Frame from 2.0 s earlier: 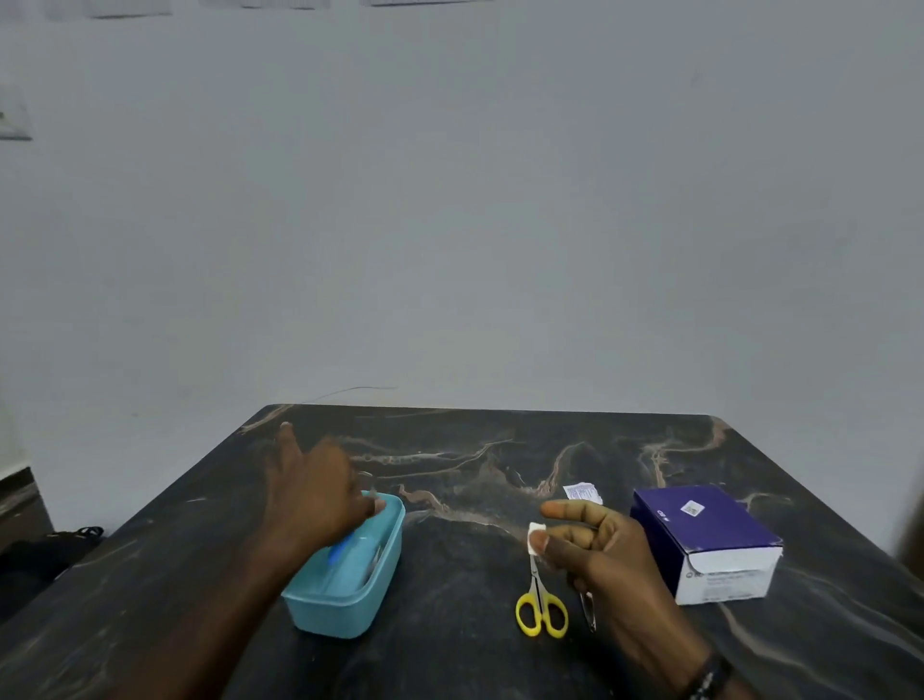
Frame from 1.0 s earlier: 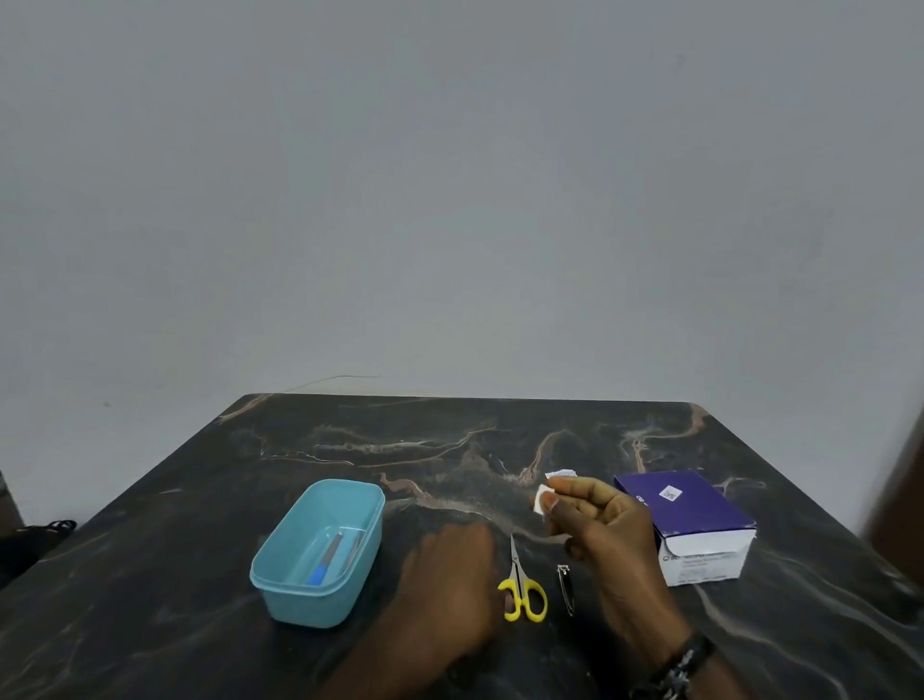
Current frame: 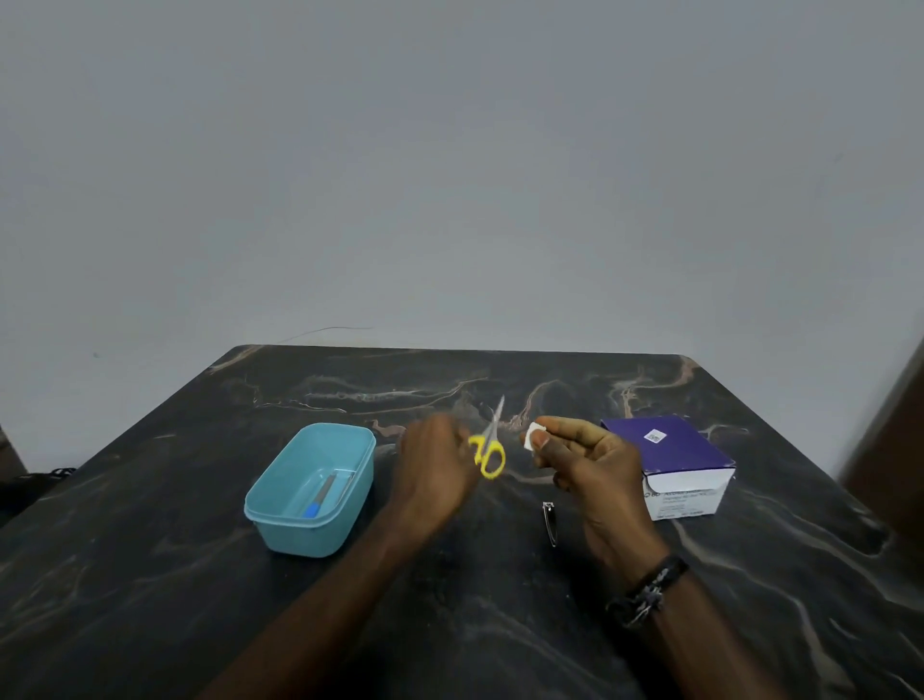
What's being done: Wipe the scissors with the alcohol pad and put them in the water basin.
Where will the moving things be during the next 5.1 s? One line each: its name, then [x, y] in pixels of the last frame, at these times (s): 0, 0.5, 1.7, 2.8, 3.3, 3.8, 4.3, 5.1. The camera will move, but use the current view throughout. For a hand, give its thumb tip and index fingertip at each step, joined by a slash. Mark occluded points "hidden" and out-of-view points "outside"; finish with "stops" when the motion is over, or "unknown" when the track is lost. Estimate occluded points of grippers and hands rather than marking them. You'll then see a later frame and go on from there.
yellow-handled scissors: [491, 436] [509, 426] [465, 429] [471, 442] [478, 444] [475, 443] [483, 448] [483, 452]
white alcohol pad: [534, 436] [511, 460] [484, 484] [508, 459] [502, 466] [506, 463] [497, 479] [497, 486]
left hand: [467, 440]/[466, 457] [489, 440]/[496, 427] [457, 417]/[467, 424] [478, 434]/[483, 452] [486, 440]/[491, 454] [483, 437]/[486, 456] [489, 444]/[492, 466] [490, 447]/[489, 472]
right hand: [533, 434]/[535, 422] [511, 455]/[511, 450] [480, 480]/[477, 476] [512, 454]/[507, 448] [503, 462]/[510, 453] [507, 458]/[521, 436] [493, 471]/[508, 444] [493, 478]/[507, 443]

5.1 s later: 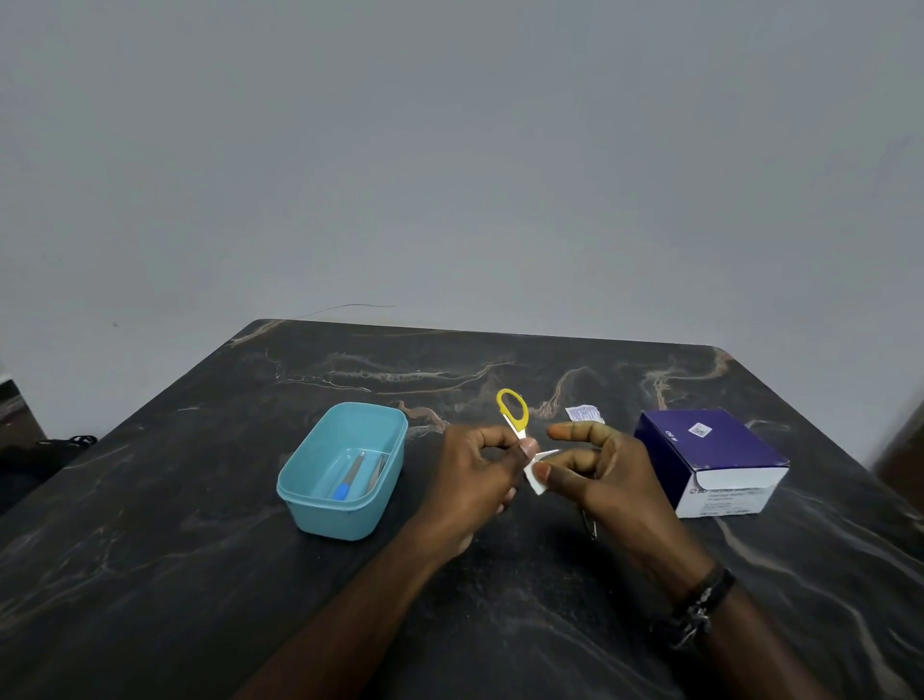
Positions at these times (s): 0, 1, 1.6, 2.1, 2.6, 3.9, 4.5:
yellow-handled scissors: [524, 440] [521, 441] [520, 437] [530, 451] [531, 458] [530, 450] [541, 458]
white alcohol pad: [537, 476] [537, 480] [573, 435] [543, 475] [543, 485] [559, 450] [544, 460]
left hand: [532, 436]/[529, 461] [528, 436]/[525, 460] [527, 430]/[526, 451] [532, 447]/[536, 473] [534, 452]/[543, 474] [545, 466]/[545, 467] [552, 473]/[564, 443]
right hand: [534, 468]/[548, 431] [533, 471]/[548, 433] [579, 435]/[589, 412] [539, 466]/[541, 424] [539, 480]/[537, 426] [565, 443]/[578, 414] [545, 457]/[559, 421]

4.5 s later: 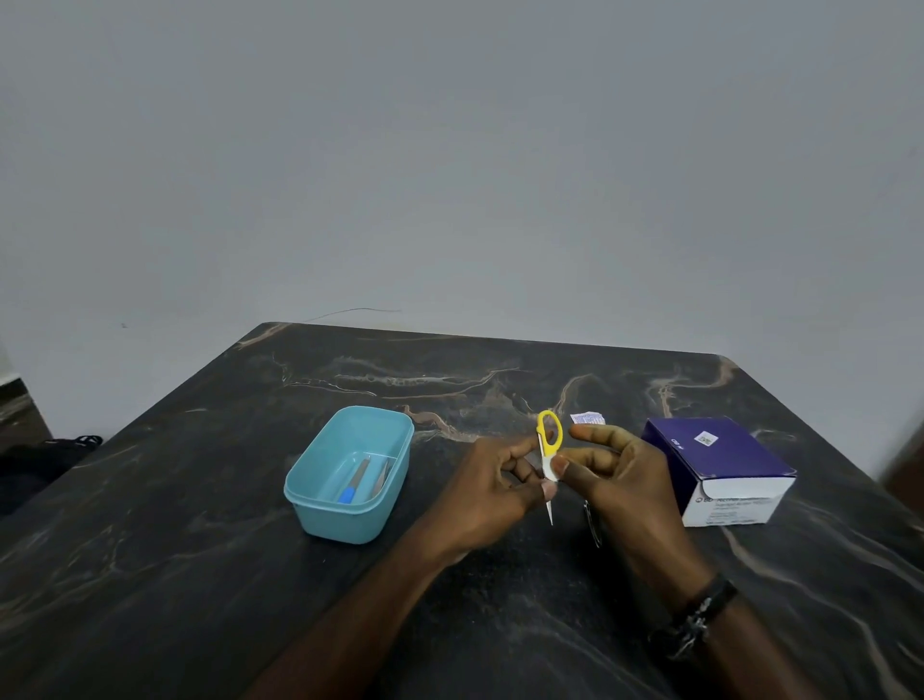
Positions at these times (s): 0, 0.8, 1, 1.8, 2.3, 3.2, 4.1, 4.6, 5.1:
yellow-handled scissors: [547, 463] [552, 467] [547, 469] [547, 464] [549, 468] [548, 477] [548, 465] [543, 464] [524, 446]
white alcohol pad: [550, 466] [551, 471] [546, 476] [547, 471] [555, 464] [560, 460] [572, 441] [583, 440] [581, 446]
left hand: [558, 479]/[571, 449] [559, 485]/[571, 456] [555, 485]/[567, 446] [559, 481]/[565, 447] [560, 487]/[567, 452] [557, 496]/[571, 447] [561, 475]/[554, 460] [553, 473]/[550, 463] [524, 450]/[518, 433]
right hand: [551, 463]/[565, 427] [548, 467]/[567, 424] [540, 474]/[549, 436] [543, 468]/[556, 437] [554, 461]/[570, 430] [559, 457]/[574, 429] [574, 442]/[589, 422] [586, 434]/[600, 414] [580, 442]/[599, 418]

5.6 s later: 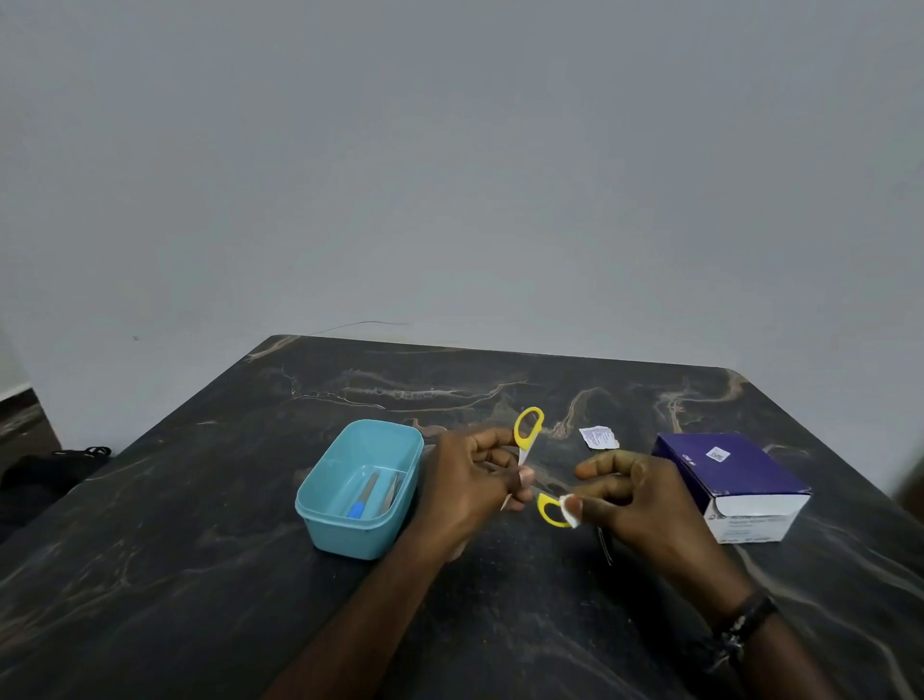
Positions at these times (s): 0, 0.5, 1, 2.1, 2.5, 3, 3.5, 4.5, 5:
yellow-handled scissors: [530, 471] [542, 487] [539, 483] [545, 489] [551, 488] [547, 485] [547, 484] [555, 494] [554, 493]
white alcohol pad: [569, 509] [550, 510] [548, 512] [557, 483] [559, 484] [560, 478] stops
left hand: [529, 470]/[527, 444] [543, 476]/[532, 458] [537, 468]/[525, 458] [538, 463]/[539, 461] [541, 463]/[548, 461] [538, 460]/[542, 455] [538, 457]/[542, 455] [542, 469]/[550, 468] [542, 469]/[546, 468]
right hand: [563, 503]/[577, 476] [542, 508]/[556, 474] [542, 508]/[553, 475] [558, 480]/[572, 453] [557, 481]/[575, 453] [561, 476]/[577, 450] [564, 476]/[568, 452] [552, 482]/[561, 456] [554, 483]/[563, 457]

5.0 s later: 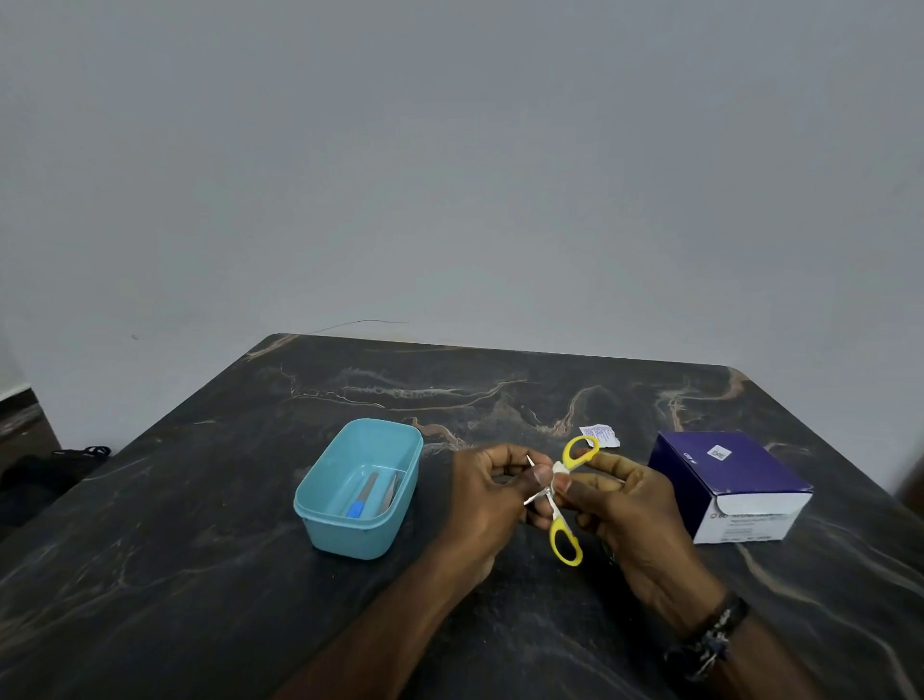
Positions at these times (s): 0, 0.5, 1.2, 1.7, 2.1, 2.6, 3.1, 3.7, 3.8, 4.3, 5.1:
yellow-handled scissors: [554, 492] [554, 495] [554, 503] [549, 488] [516, 473] [513, 453] [524, 462] [524, 461] [519, 455] [532, 462] [556, 473]
white alcohol pad: [560, 475] [577, 465] [583, 464] [597, 459] [568, 480] [559, 472] [563, 477] [553, 488] [550, 495] [552, 491] [566, 481]
left hand: [543, 468]/[547, 467] [548, 470]/[552, 471] [545, 477]/[551, 478] [546, 461]/[539, 456] [515, 437]/[505, 435] [527, 446]/[526, 443] [532, 456]/[530, 439] [531, 459]/[530, 446] [526, 453]/[525, 442] [539, 464]/[540, 454] [563, 498]/[562, 465]
right hand: [555, 482]/[563, 456] [575, 470]/[580, 445] [581, 463]/[590, 442] [593, 457]/[603, 435] [564, 478]/[578, 444] [558, 473]/[576, 442] [560, 476]/[580, 446] [550, 490]/[571, 453] [542, 493]/[564, 457] [546, 489]/[569, 453] [564, 475]/[586, 444]

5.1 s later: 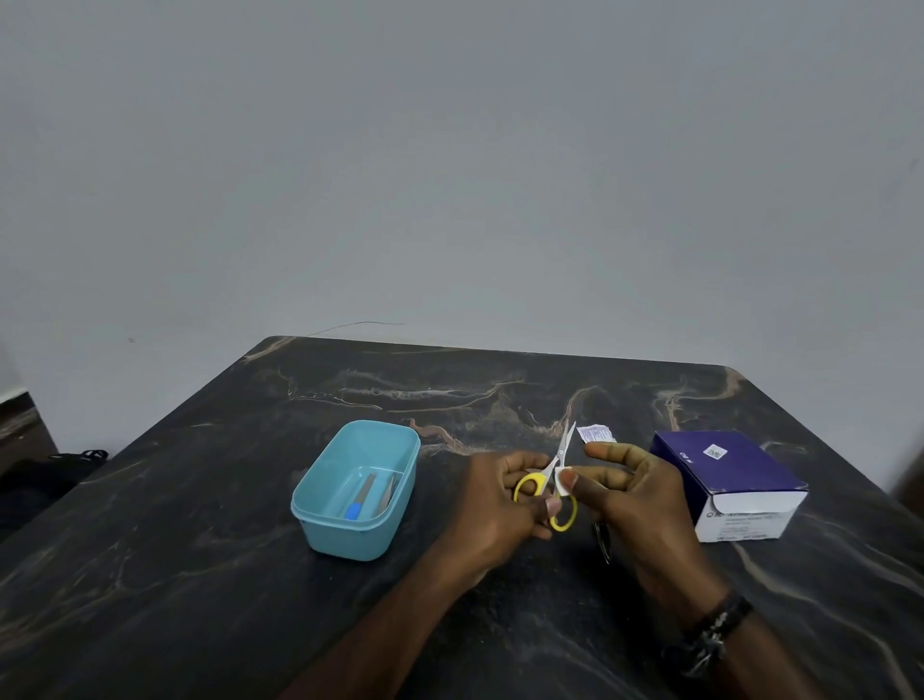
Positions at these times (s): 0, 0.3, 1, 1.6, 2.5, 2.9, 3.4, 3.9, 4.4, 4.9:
yellow-handled scissors: [553, 473] [556, 474] [570, 483] [557, 464] [576, 482] [577, 483] [576, 486] [575, 488] [551, 459] [516, 446]
white alcohol pad: [563, 481] [565, 481] [573, 471] [575, 470] [580, 462] [582, 461] [583, 459] [586, 458] [594, 456] [573, 472]
left hand: [560, 498]/[559, 465] [565, 493]/[568, 461] [575, 496]/[570, 439] [567, 482]/[570, 464] [580, 505]/[579, 486] [583, 506]/[580, 487] [585, 510]/[581, 490] [583, 510]/[579, 493] [541, 457]/[527, 432] [509, 432]/[483, 410]
right hand: [561, 475]/[582, 444] [563, 475]/[585, 444] [574, 467]/[596, 438] [578, 464]/[596, 440] [581, 458]/[597, 435] [583, 458]/[598, 437] [583, 457]/[598, 436] [586, 456]/[601, 435] [596, 448]/[613, 431] [573, 471]/[590, 445]

